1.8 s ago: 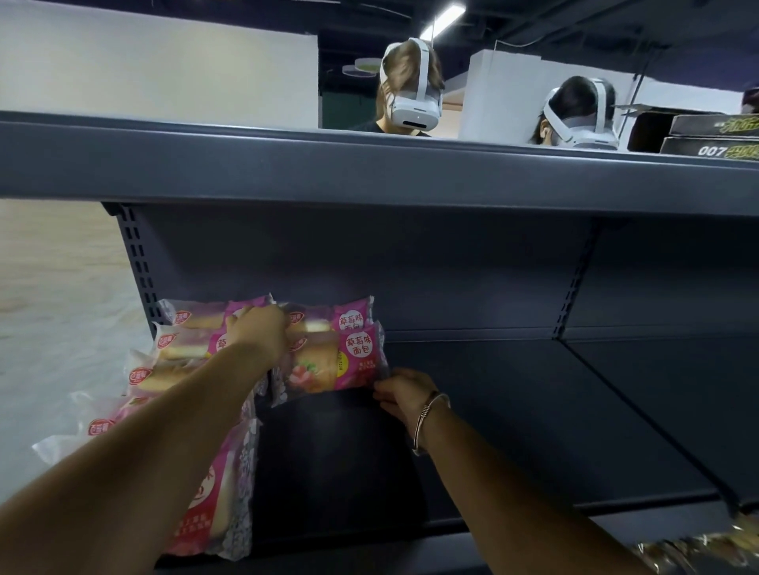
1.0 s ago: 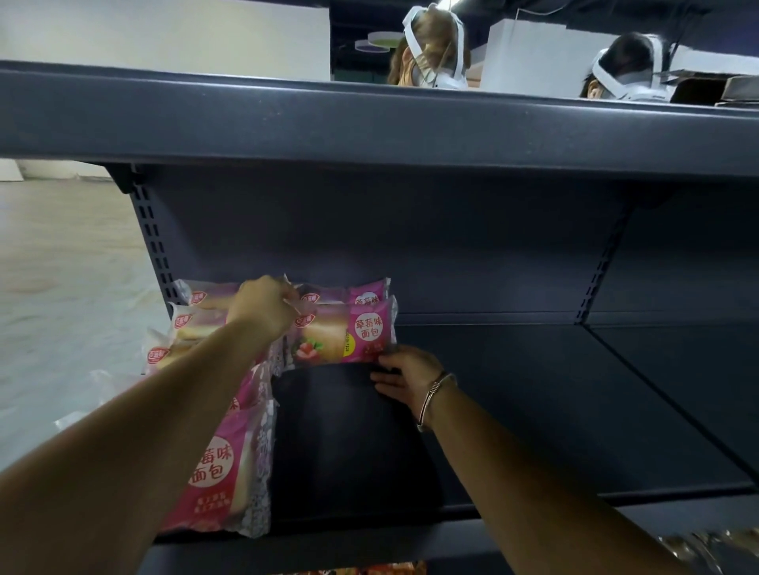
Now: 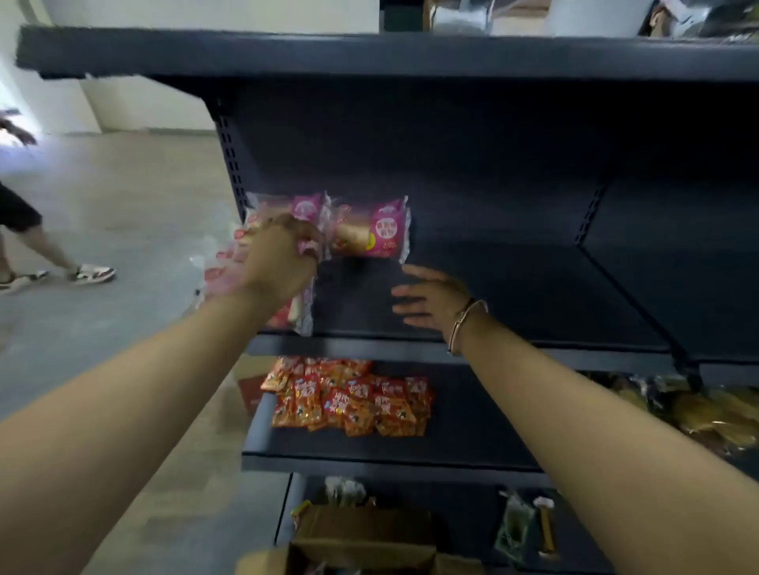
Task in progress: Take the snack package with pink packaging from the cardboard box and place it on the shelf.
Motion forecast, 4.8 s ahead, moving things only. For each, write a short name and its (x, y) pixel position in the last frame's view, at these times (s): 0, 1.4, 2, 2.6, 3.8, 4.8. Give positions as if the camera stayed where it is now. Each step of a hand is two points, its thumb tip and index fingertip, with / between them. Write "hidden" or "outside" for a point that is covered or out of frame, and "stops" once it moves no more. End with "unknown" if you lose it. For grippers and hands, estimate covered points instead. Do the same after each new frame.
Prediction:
pink bread package: hidden hidden hidden outside (385, 298) (382, 243)
left hand: (304, 246)/(319, 243) outside outside outside (323, 262)/(336, 264) (332, 205)/(345, 206)
right hand: (401, 290)/(399, 269) outside outside outside (450, 336)/(447, 311) (423, 274)/(420, 263)

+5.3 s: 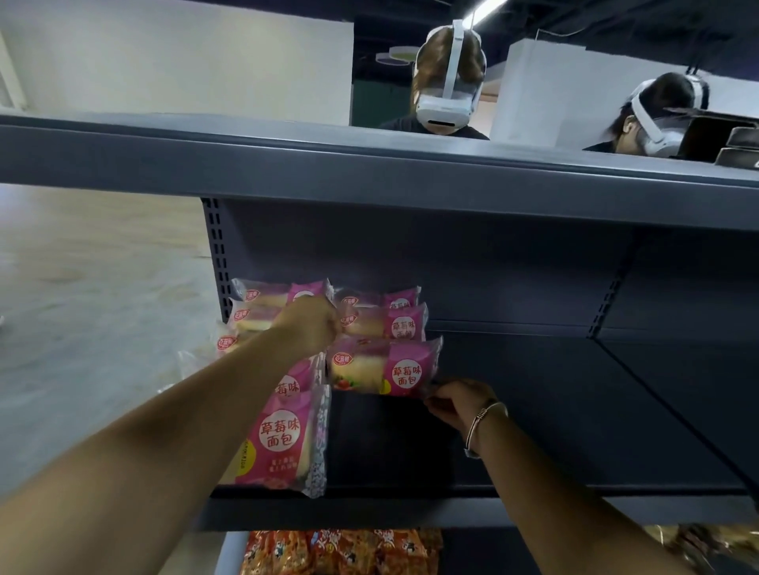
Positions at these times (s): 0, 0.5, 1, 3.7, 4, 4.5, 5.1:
left hand: (327, 328)/(339, 337) (333, 324)/(336, 333) (336, 328)/(337, 326) outside outside unknown
right hand: (429, 398)/(426, 390) (431, 387)/(425, 379) (420, 381)/(415, 355) outside outside outside outside

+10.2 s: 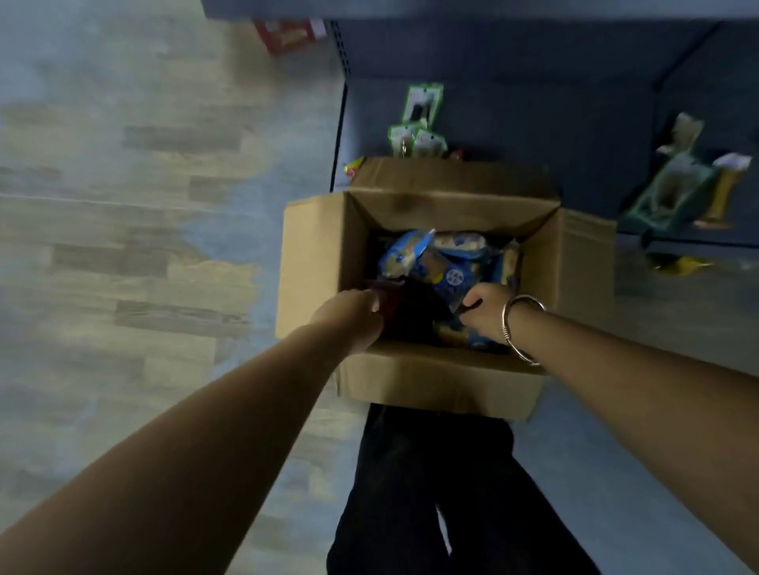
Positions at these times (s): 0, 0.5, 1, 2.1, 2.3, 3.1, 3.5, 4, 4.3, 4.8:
right hand: (462, 316)/(462, 308) (456, 291)/(454, 291) (472, 289)/(471, 289) unknown

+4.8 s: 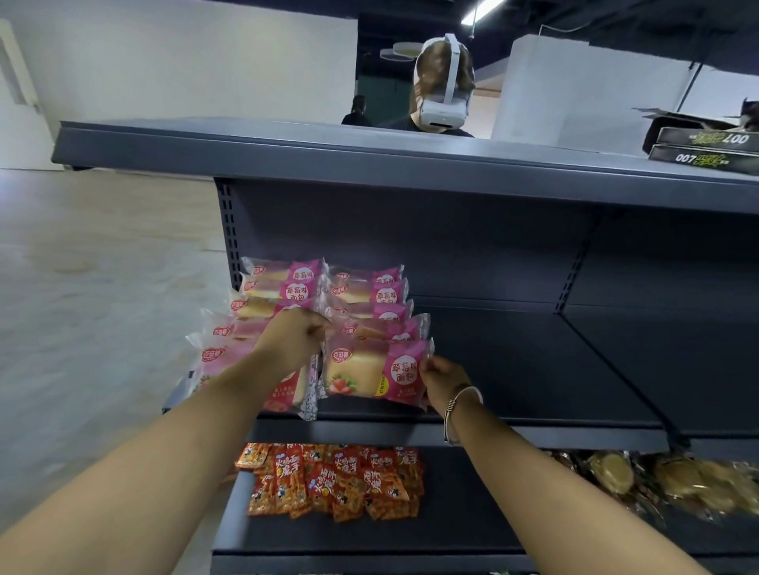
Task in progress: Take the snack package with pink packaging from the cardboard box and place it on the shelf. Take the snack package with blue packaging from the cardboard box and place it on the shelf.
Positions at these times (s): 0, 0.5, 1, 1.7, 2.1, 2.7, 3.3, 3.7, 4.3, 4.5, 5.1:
left hand: (315, 329)/(329, 323) (319, 327)/(330, 325) (320, 326)/(328, 321) (321, 330)/(329, 319) (320, 333)/(327, 318) (335, 331)/(328, 306) (358, 407)/(315, 355) (323, 544)/(284, 491) outside outside outside
right hand: (420, 361)/(408, 367) (418, 363)/(412, 366) (402, 404)/(412, 372) (415, 413)/(423, 373) (417, 414)/(424, 377) (417, 415)/(427, 377) (460, 456)/(479, 418) (462, 567)/(480, 518) outside outside outside

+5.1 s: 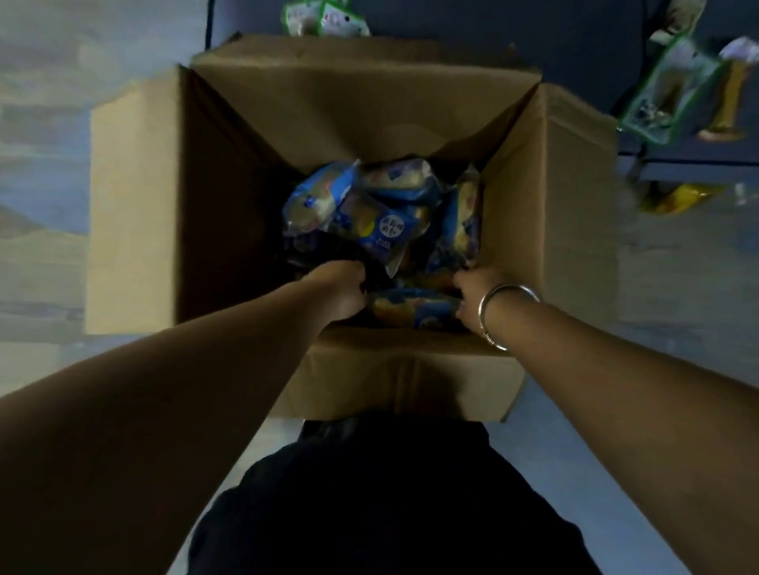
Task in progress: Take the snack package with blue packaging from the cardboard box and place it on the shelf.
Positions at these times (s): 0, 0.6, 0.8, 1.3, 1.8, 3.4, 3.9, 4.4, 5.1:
blue bread package: (413, 308) (412, 308) (401, 300) (435, 48) hidden hidden hidden hidden hidden
left hand: (366, 293)/(362, 282) (377, 301)/(375, 292) (358, 288)/(359, 289) (259, 16)/(264, 63) unknown
right hand: (454, 309)/(450, 283) (437, 306)/(434, 287) (440, 286)/(440, 281) outside unknown

